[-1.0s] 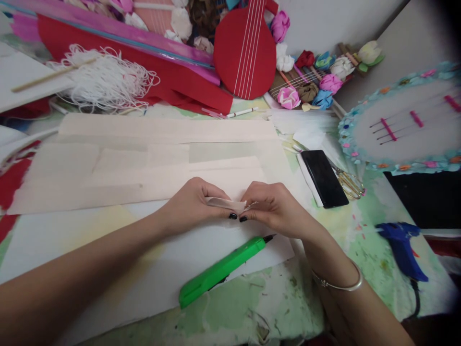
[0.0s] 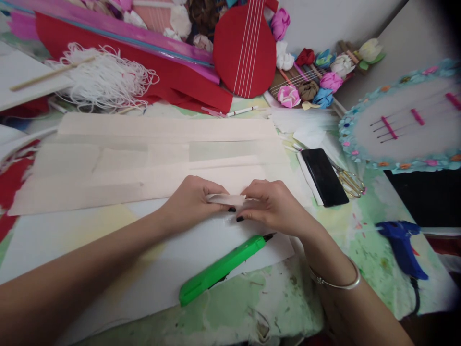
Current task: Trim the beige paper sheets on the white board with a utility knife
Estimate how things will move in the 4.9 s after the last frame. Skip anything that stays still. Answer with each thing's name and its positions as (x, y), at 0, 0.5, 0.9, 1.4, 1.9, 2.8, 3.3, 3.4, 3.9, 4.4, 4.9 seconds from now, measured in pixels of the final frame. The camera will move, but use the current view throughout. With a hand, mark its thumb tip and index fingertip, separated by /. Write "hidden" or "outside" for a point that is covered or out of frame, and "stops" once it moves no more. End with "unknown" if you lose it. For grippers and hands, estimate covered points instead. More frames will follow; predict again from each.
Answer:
left hand: (233, 206)/(229, 211) (238, 209)/(232, 213) (239, 208)/(228, 211) (239, 208)/(231, 212) (238, 205)/(231, 210) (230, 204)/(232, 205) (228, 200)/(228, 203) (228, 198)/(228, 201) (226, 202)/(231, 204) (229, 205)/(230, 207) (229, 208)/(234, 211)
right hand: (240, 209)/(237, 208) (243, 208)/(240, 214) (242, 207)/(240, 210) (241, 206)/(240, 212) (241, 204)/(239, 210) (242, 204)/(235, 209) (241, 202)/(237, 207) (240, 202)/(236, 206) (242, 198)/(237, 212) (241, 201)/(233, 210) (245, 203)/(236, 217)

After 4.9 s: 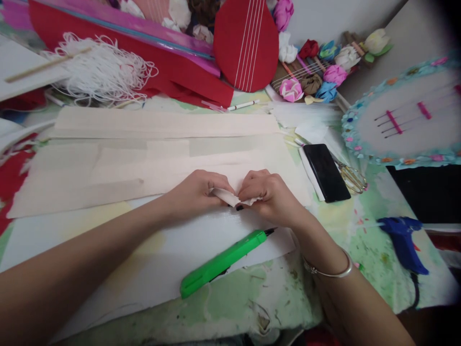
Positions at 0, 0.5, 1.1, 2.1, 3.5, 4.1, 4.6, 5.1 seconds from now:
left hand: (230, 202)/(236, 206) (227, 197)/(231, 200) (222, 209)/(224, 215) (225, 201)/(228, 203) (222, 194)/(227, 194) (225, 191)/(227, 193) stops
right hand: (246, 198)/(237, 212) (241, 201)/(236, 205) (244, 204)/(241, 206) (243, 194)/(244, 205) (242, 186)/(249, 203) (240, 183)/(244, 196) stops

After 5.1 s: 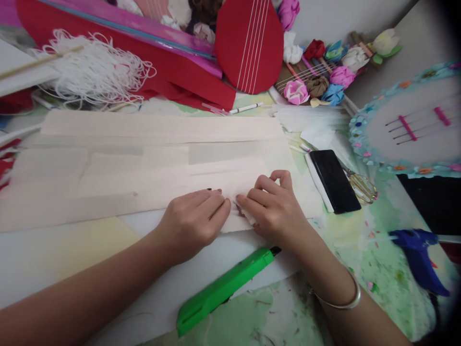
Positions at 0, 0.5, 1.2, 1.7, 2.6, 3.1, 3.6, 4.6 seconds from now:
large beige paper sheet: (157, 170) (157, 170) (155, 166) (148, 161) (152, 157) (132, 157) stops
left hand: (226, 205)/(230, 205) (218, 205)/(228, 206) (200, 168)/(205, 166) (191, 151)/(191, 156) (184, 144)/(182, 152) (177, 145)/(185, 135) (209, 193)/(209, 201) (206, 191)/(214, 186)
right hand: (246, 197)/(250, 211) (249, 200)/(246, 207) (257, 213)/(238, 210) (255, 226)/(238, 218) (321, 178)/(340, 172) (350, 193)/(353, 176) (365, 183)/(361, 175) (366, 189)/(357, 191)

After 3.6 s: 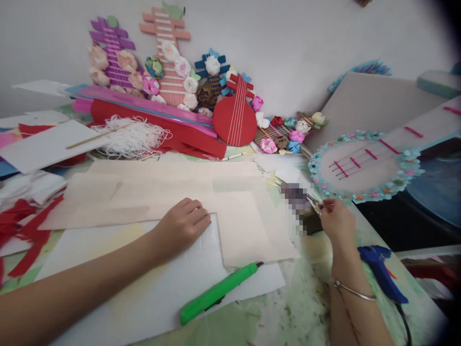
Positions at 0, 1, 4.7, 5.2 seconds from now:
green utility knife: (220, 291) (220, 291) (235, 242) (231, 257)
large beige paper sheet: (164, 192) (164, 192) (160, 184) (155, 187)
left hand: (208, 218)/(208, 225) (205, 218)/(211, 214) (86, 146)/(71, 138) unknown
right hand: (323, 208)/(321, 202) (323, 212)/(319, 214) (254, 244)/(238, 238) (246, 242)/(241, 248)

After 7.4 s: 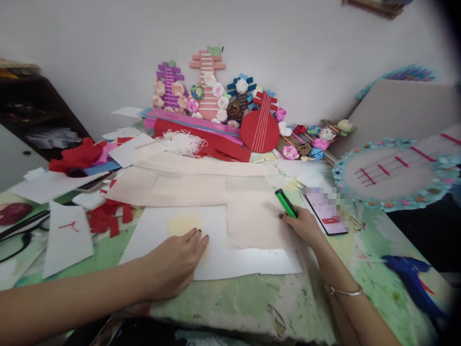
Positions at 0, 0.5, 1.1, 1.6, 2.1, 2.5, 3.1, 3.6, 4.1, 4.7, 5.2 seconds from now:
green utility knife: (288, 206) (290, 206) (291, 207) (291, 207) (297, 205) (298, 205) (276, 213) (275, 211) (274, 212) stops
small yellow paper rectangle: (187, 236) (197, 251) (242, 222) (244, 222) (250, 218) (251, 219) (252, 223) (253, 226) (256, 228) (255, 228) (252, 228)
left hand: (186, 268)/(207, 240) (197, 288)/(214, 280) (253, 248)/(255, 238) (252, 254)/(251, 230) (251, 243)/(251, 217) (252, 247)/(252, 235) (249, 244)/(248, 240) (246, 248)/(251, 244) (249, 276)/(250, 273) (249, 287)/(250, 285) (246, 247)/(250, 240)
right hand: (283, 217)/(286, 219) (285, 217)/(286, 219) (287, 218)/(284, 216) (287, 218)/(284, 215) (291, 213)/(290, 212) (291, 214)/(290, 212) (268, 220)/(267, 217) (264, 220)/(265, 216) (265, 222)/(265, 221) stops

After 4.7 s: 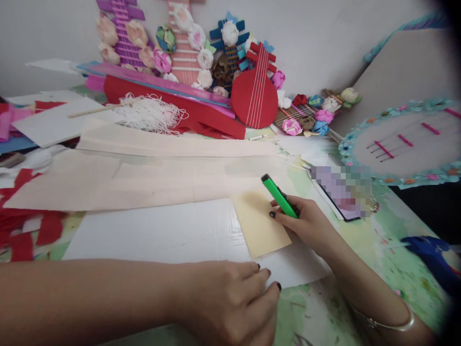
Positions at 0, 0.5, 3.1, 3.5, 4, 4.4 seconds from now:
left hand: (273, 330)/(268, 314) (256, 254)/(261, 244) (226, 207)/(240, 212) (228, 201)/(241, 206) (251, 226)/(239, 214) (253, 227)/(245, 214)

